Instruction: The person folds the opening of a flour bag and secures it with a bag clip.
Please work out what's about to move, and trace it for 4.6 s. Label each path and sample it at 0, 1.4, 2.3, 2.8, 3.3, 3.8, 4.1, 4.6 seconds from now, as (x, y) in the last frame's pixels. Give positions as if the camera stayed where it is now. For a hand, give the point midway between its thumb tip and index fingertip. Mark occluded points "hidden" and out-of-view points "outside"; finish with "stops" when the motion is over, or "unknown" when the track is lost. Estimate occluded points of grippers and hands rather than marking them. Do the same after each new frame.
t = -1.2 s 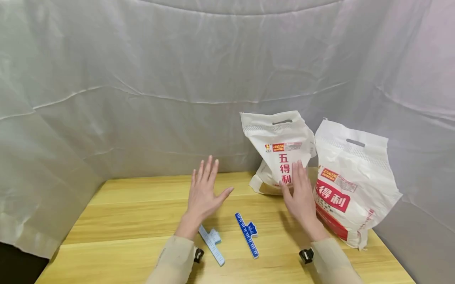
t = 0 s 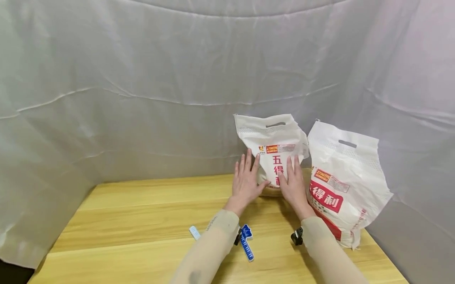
white flour bag with gold base: (274, 157) (248, 160) (205, 162) (182, 164) (161, 165) (152, 166) stops
left hand: (265, 167) (240, 172) (195, 177) (173, 180) (151, 182) (141, 184) (141, 185) (140, 178)
right hand: (286, 165) (258, 174) (216, 180) (195, 181) (174, 183) (165, 185) (167, 184) (176, 182)

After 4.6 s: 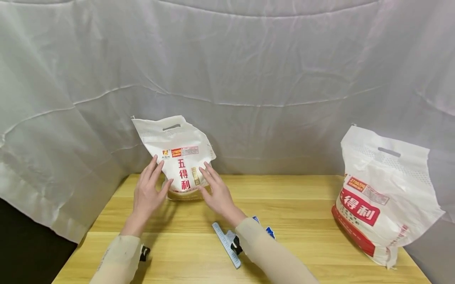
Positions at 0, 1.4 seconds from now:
left hand: (169, 170) (185, 123)
right hand: (201, 177) (211, 142)

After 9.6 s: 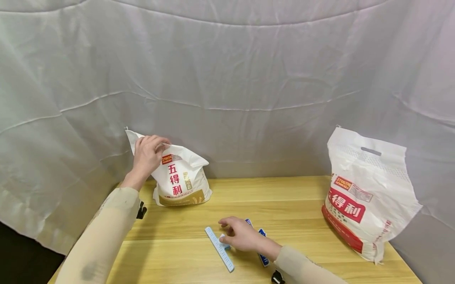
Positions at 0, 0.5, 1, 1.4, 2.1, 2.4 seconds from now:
light blue bag clip: (220, 248) (220, 248) (219, 244) (218, 239) (218, 226) (216, 218)
right hand: (220, 231) (222, 239) (221, 237) (221, 232) (222, 221) (222, 214)

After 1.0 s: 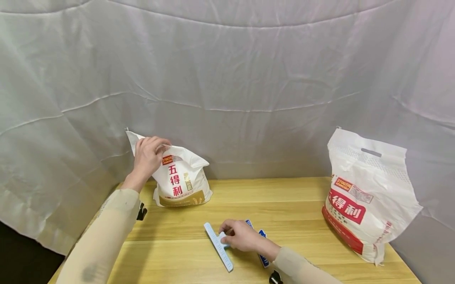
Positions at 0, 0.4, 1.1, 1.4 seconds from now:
light blue bag clip: (219, 245) (218, 240) (218, 227) (216, 219)
right hand: (222, 238) (221, 233) (223, 222) (222, 215)

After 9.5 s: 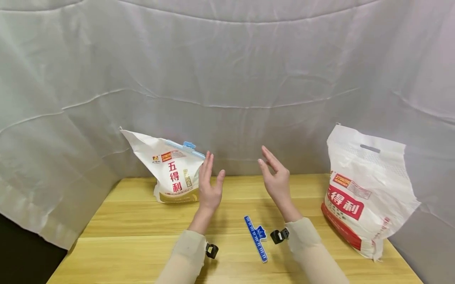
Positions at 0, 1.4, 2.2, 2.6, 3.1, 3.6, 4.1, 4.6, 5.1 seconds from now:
white flour bag with red base: (365, 192) (365, 192) (365, 192) (366, 189) (366, 190) (356, 188) (336, 183) (310, 177) (283, 170)
left hand: (219, 163) (290, 174) (329, 175) (337, 179) (338, 180) (332, 181) (315, 180) (291, 177) (266, 175)
right hand: (262, 154) (364, 188) (385, 206) (384, 207) (386, 207) (382, 206) (362, 197) (336, 186) (308, 176)

